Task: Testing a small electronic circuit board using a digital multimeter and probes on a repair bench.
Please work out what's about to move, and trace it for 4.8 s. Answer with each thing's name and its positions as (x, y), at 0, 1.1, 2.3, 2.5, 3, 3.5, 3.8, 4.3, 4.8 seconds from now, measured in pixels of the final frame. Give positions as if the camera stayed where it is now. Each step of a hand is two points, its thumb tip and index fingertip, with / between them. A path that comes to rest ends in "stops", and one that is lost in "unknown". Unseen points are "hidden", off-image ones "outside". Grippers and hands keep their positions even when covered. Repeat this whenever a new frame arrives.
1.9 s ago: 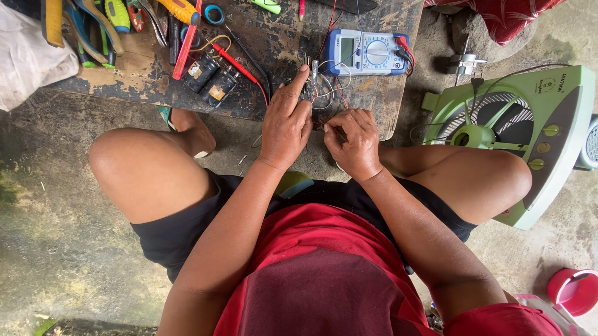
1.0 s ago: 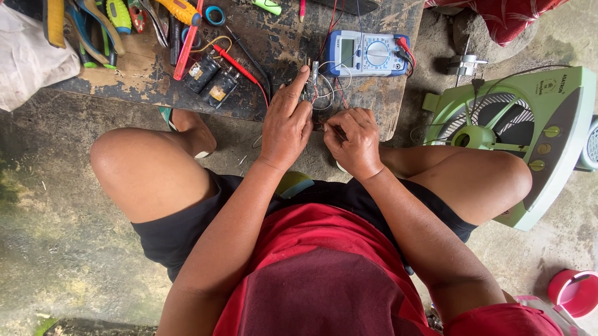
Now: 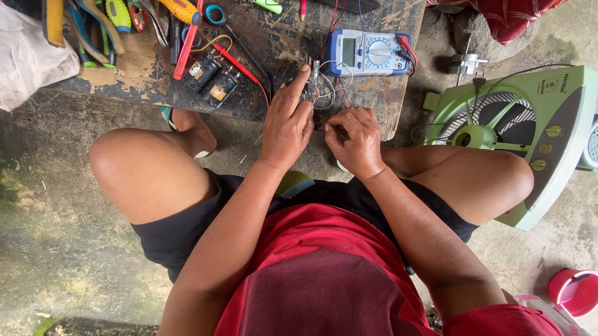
right hand: (328, 123)/(332, 126) (330, 123)/(333, 126) (338, 119)/(338, 117) (337, 118)/(338, 118) (329, 124)/(333, 124) (328, 123)/(331, 125) (328, 123)/(332, 125) (339, 118)/(338, 118) (336, 117)/(334, 116)

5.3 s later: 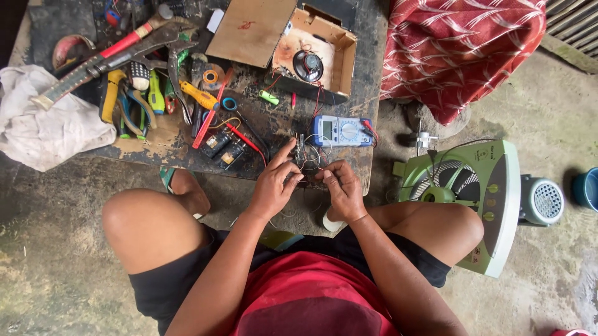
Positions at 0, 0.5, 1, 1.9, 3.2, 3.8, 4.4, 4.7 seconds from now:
blue digital multimeter: (344, 132) (344, 132) (344, 132) (342, 130) (449, 83) (370, 46) (386, 62) (368, 58)
small green circuit board with wires: (300, 149) (300, 149) (300, 149) (292, 145) (291, 147) (283, 145) stops
left hand: (302, 174)/(298, 177) (303, 175)/(299, 178) (298, 173)/(293, 176) (291, 168)/(289, 171) (293, 170)/(291, 174) (282, 164)/(281, 167) (273, 162)/(273, 165) (276, 163)/(274, 166)
right hand: (326, 170)/(321, 171) (338, 166)/(331, 170) (358, 166)/(355, 165) (353, 151)/(346, 114) (419, 89)/(447, 102) (357, 64)/(384, 58) (376, 80)/(404, 72) (354, 80)/(383, 65)

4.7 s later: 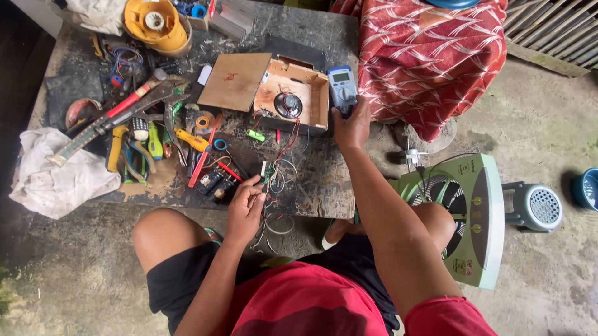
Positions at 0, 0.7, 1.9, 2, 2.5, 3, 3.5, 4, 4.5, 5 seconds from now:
red and black test probes: (233, 168) (233, 168) (233, 178) (234, 177) (247, 192) (273, 214) (269, 208) (274, 203) stops
left hand: (263, 195)/(262, 197) (256, 190)/(257, 190) (264, 203)/(247, 207) (263, 200)/(247, 199) (257, 220)/(252, 218) (286, 248)/(277, 222) (284, 236)/(274, 206) (289, 215)/(285, 200) stops
right hand: (332, 112)/(356, 98) (355, 167)/(350, 171) (366, 170)/(364, 175) (366, 170)/(363, 175) (362, 176)/(361, 176) (367, 156)/(370, 149) (353, 96)/(342, 88) (343, 92)/(351, 93) (341, 93)/(358, 91) (341, 90)/(357, 96)

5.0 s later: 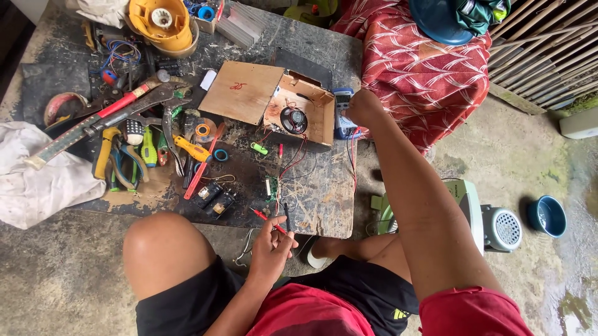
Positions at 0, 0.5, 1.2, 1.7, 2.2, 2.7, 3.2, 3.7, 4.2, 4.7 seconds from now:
blue digital multimeter: (346, 113) (346, 113) (346, 113) (347, 115) (346, 138) (346, 138) (346, 138) (346, 138) (346, 138) hidden
small green circuit board with wires: (272, 189) (272, 189) (272, 189) (272, 189) (272, 189) (272, 189) (272, 189) (271, 187) (272, 185) (269, 174)
red and black test probes: (278, 221) (274, 224) (273, 225) (268, 227) (279, 239) (291, 244) (335, 237) (345, 180) (301, 186) (305, 182)
left hand: (292, 233)/(286, 218) (287, 237)/(283, 221) (285, 239)/(280, 222) (279, 244)/(276, 226) (284, 264)/(286, 247) (293, 272)/(295, 261) (306, 275)/(306, 260) (266, 198)/(263, 182) (274, 196)/(266, 173) (277, 184)/(267, 167)
right hand: (341, 111)/(356, 119) (340, 112)/(354, 117) (340, 117)/(357, 116) (345, 115)/(355, 113) (295, 249)/(287, 240) (289, 249)/(284, 244) (323, 239)/(318, 226) (341, 183)/(335, 170) (294, 187)/(289, 172) (299, 182)/(293, 172)

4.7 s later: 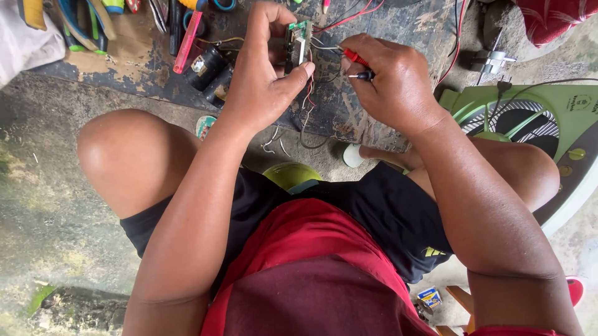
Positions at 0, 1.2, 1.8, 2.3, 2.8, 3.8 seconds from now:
small green circuit board with wires: (299, 44) (319, 60) (331, 56) hidden hidden (354, 5)
red and black test probes: (359, 65) (367, 70) (370, 65) hidden hidden (406, 21)
left hand: (310, 66)/(292, 28) (316, 78)/(328, 35) (321, 67)/(330, 21) (300, 75)/(295, 28) outside (337, 22)/outside
right hand: (348, 63)/(342, 43) (344, 67)/(343, 41) (338, 74)/(354, 51) unknown

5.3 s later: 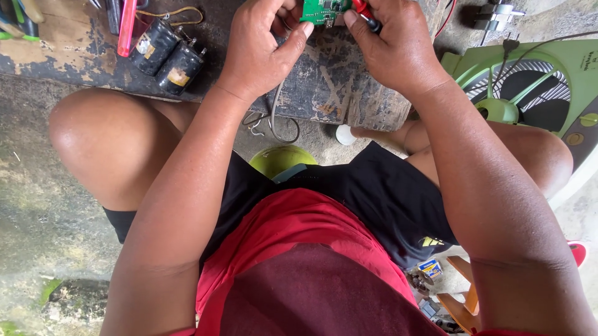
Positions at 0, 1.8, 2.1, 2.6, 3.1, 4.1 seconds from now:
small green circuit board with wires: (325, 11) (323, 11) (316, 10) stops
red and black test probes: (366, 14) hidden (363, 26) (356, 26) (352, 19) (353, 20)
left hand: (307, 25)/(301, 19) (304, 25)/(302, 16) (292, 15)/(301, 6) (296, 21)/(306, 4) (293, 24)/(299, 6) (293, 22)/(296, 5)

